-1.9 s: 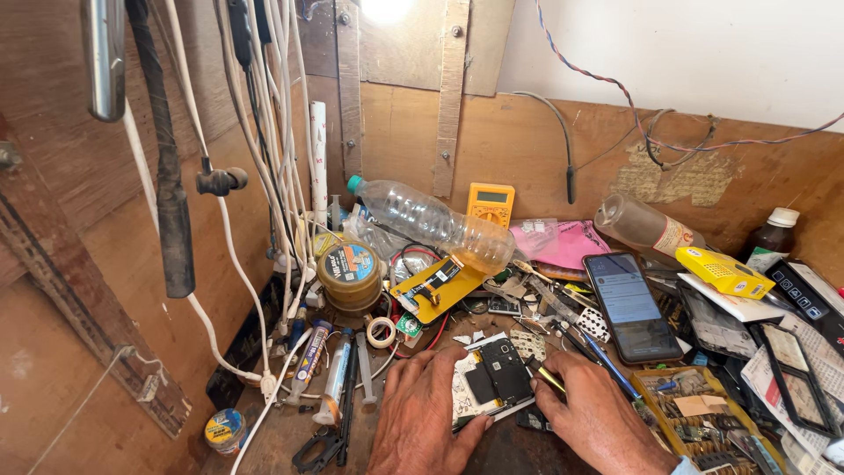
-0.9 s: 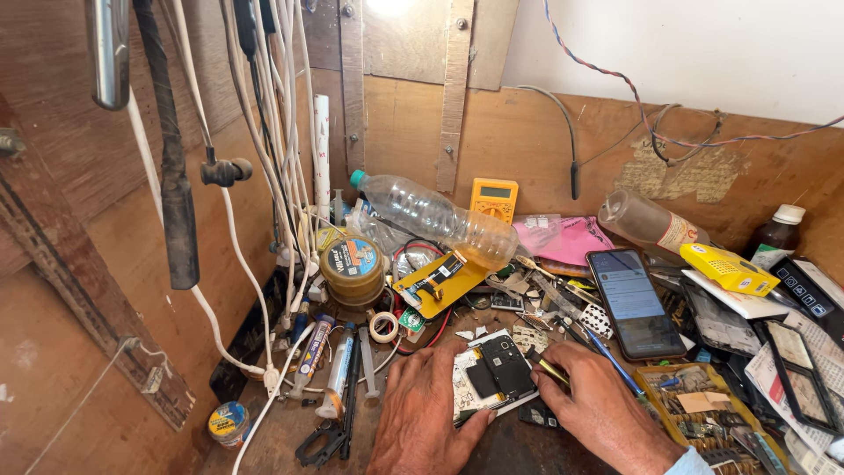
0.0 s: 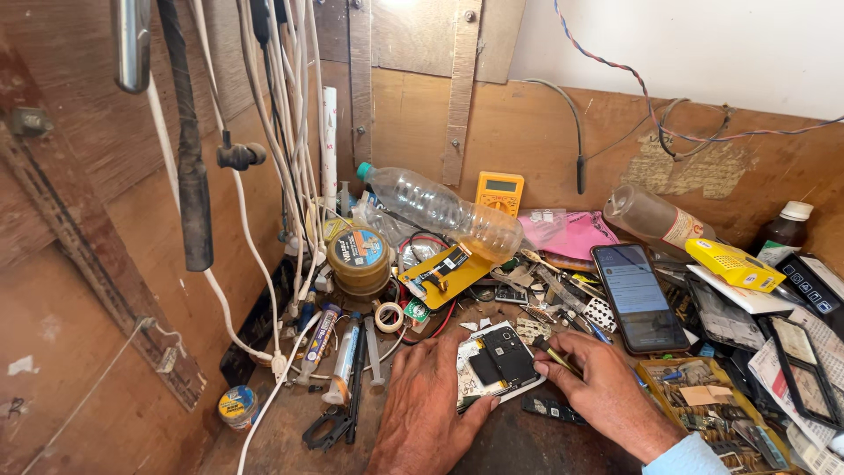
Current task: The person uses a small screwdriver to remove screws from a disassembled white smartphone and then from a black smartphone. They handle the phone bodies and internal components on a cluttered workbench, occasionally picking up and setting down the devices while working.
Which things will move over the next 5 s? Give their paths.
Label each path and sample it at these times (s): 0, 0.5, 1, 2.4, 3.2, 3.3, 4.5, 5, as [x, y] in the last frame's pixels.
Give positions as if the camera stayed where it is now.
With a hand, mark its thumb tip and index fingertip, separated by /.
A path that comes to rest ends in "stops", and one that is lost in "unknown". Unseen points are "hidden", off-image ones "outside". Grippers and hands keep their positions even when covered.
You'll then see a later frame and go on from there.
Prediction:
opened smartphone with black screen: [492, 368] [490, 371] [490, 371] [490, 371] [508, 375] [519, 370] [571, 355] [542, 347]
small yellow-green screwdriver: [558, 358] [555, 355] [557, 359] [555, 358] [604, 376] [608, 378] [637, 394] [645, 399]
left hand: [487, 405]/[459, 326] [487, 408]/[462, 327] [486, 406]/[458, 330] [484, 408]/[459, 328] [502, 419]/[481, 331] [509, 416]/[494, 328] [544, 374]/[555, 361] [533, 369]/[526, 333]
right hand: [540, 367]/[547, 358] [534, 367]/[540, 360] [538, 358]/[552, 357] [541, 363]/[543, 343] [581, 378]/[595, 362] [589, 382]/[600, 366] [611, 392]/[625, 385] [624, 398]/[634, 388]

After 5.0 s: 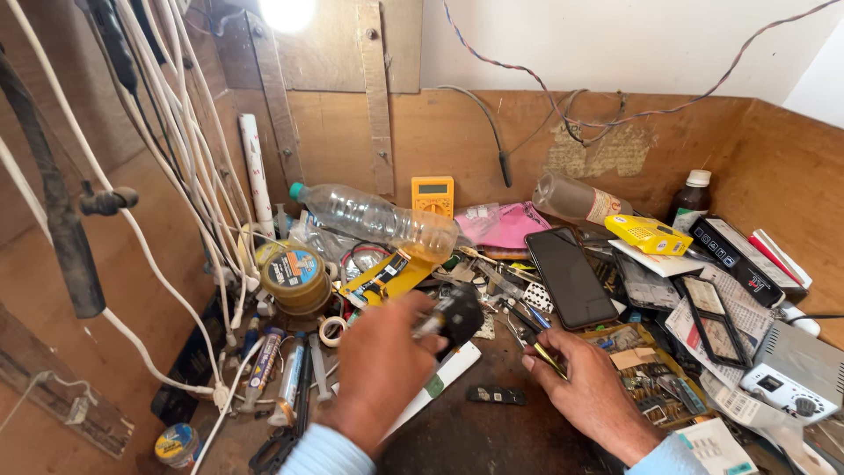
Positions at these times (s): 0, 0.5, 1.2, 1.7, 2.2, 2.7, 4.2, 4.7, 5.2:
opened smartphone with black screen: [443, 325] [410, 370] [412, 361] [414, 350] [412, 349] [409, 352] [403, 360] stops
small yellow-green screwdriver: [546, 358] [525, 351] [511, 348] [479, 320] [468, 320] [471, 319] [464, 309] [458, 311] [452, 307]
left hand: [436, 345]/[429, 315] [416, 361]/[402, 324] [411, 360]/[398, 321] [430, 388]/[386, 317] [418, 381]/[379, 319] [415, 382]/[372, 318] [411, 393]/[368, 325] [409, 394]/[364, 327] [406, 390]/[373, 319]
right hand: [527, 360]/[538, 350] [498, 355]/[518, 356] [492, 358]/[514, 358] [458, 329]/[463, 331] [447, 330]/[455, 331] [449, 329]/[451, 331] [458, 318]/[468, 272] [452, 320]/[459, 276] [439, 314]/[447, 289]

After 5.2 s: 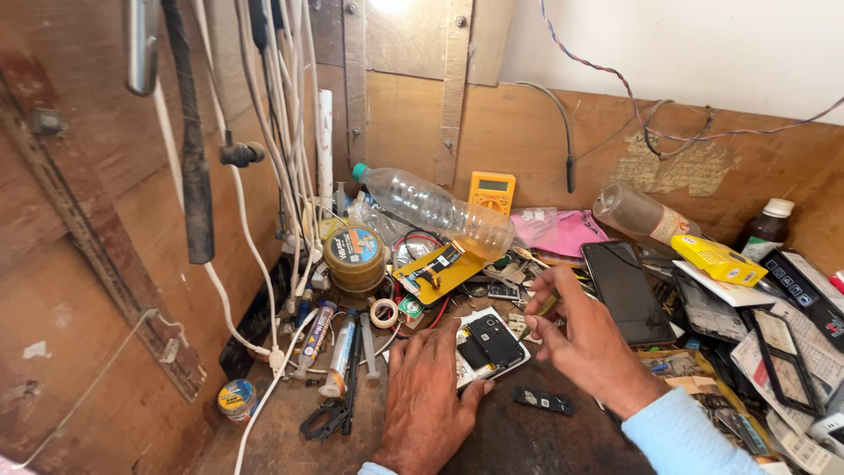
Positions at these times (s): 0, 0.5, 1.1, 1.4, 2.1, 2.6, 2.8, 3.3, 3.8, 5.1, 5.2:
opened smartphone with black screen: [480, 355] [485, 362] [490, 371] [490, 373] [488, 371] [484, 367] [484, 369] [490, 385] [501, 376] [456, 337] [455, 340]
small yellow-green screwdriver: [541, 311] [546, 314] [548, 317] [551, 317] [548, 316] [541, 312] [547, 312] [624, 341] [672, 404] [645, 400] [645, 400]
left hand: [486, 390]/[457, 312] [491, 399]/[461, 328] [498, 405]/[467, 334] [500, 407]/[467, 336] [498, 405]/[467, 332] [494, 401]/[464, 329] [492, 407]/[461, 331] [497, 414]/[465, 336] [512, 411]/[467, 316] [452, 312]/[460, 306] [443, 314]/[454, 314]
right hand: [526, 317]/[535, 293] [523, 317]/[544, 293] [532, 326]/[549, 304] [530, 327]/[547, 301] [531, 323]/[539, 302] [524, 321]/[535, 301] [519, 322]/[539, 299] [606, 338]/[626, 315] [677, 408]/[692, 393] [509, 356]/[500, 350] [525, 352]/[518, 347]

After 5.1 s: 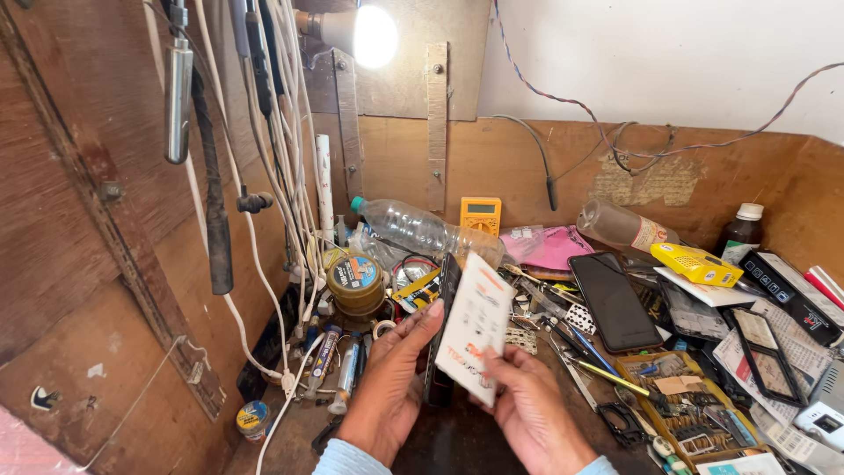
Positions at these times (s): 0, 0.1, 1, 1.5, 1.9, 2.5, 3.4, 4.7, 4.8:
opened smartphone with black screen: [442, 332] [441, 335] [479, 347] [481, 377] [476, 388] [467, 368] [476, 368] [451, 371] [451, 370]
small yellow-green screwdriver: [613, 379] [613, 379] [613, 379] [613, 379] [613, 379] [613, 379] [613, 379] [587, 367] [585, 366]
white printed Oxycell card: [476, 327] [490, 325] [513, 316] stops
left hand: [436, 311]/[445, 307] [429, 313]/[441, 314] [492, 365]/[441, 308] [492, 394]/[442, 328] [465, 386]/[459, 381] [465, 366]/[447, 362] [436, 312]/[445, 306] [423, 312]/[417, 304] [423, 311]/[418, 304]
right hand: [492, 350]/[486, 347] [506, 346]/[502, 343] [503, 344]/[485, 357] [499, 375]/[494, 370] [495, 374]/[483, 364] [464, 428]/[478, 358] [513, 403]/[495, 377] [579, 364]/[584, 345] [593, 371]/[591, 348]

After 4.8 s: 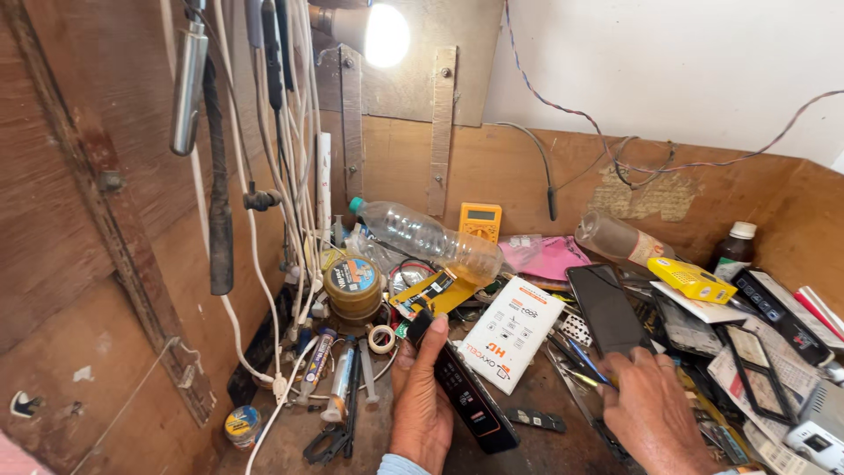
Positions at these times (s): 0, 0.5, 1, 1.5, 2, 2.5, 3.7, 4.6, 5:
opened smartphone with black screen: [466, 388] [465, 385] [463, 377] [457, 372] [453, 372] stops
small yellow-green screwdriver: [600, 387] [596, 351] [606, 331] [529, 335] [519, 359] [519, 362] [513, 360] stops
right hand: [606, 391]/[604, 367] [613, 370]/[621, 370] [623, 336]/[613, 324] [520, 347]/[520, 331] [489, 357]/[493, 346] [489, 358]/[491, 345] [487, 357]/[487, 347] stops

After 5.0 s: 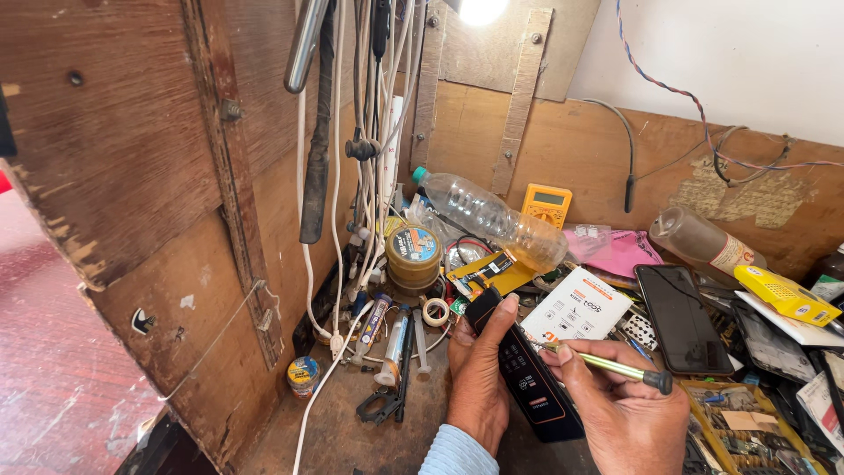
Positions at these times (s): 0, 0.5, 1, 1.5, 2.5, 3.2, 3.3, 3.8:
small yellow-green screwdriver: [609, 365] [609, 365] [610, 364] [610, 365] [662, 376] [695, 398] [695, 388] [613, 388]
left hand: [511, 303]/[501, 294] [510, 304]/[501, 295] [510, 304]/[500, 294] [510, 306]/[499, 296] [510, 304]/[497, 294] [517, 301]/[491, 300] [517, 300]/[491, 299] [438, 298]/[473, 289]
right hand: [566, 355]/[564, 347] [566, 354]/[565, 346] [565, 354]/[564, 346] [564, 355]/[562, 347] [626, 360]/[613, 357] [669, 379]/[644, 384] [668, 377]/[645, 381] [585, 386]/[583, 395]

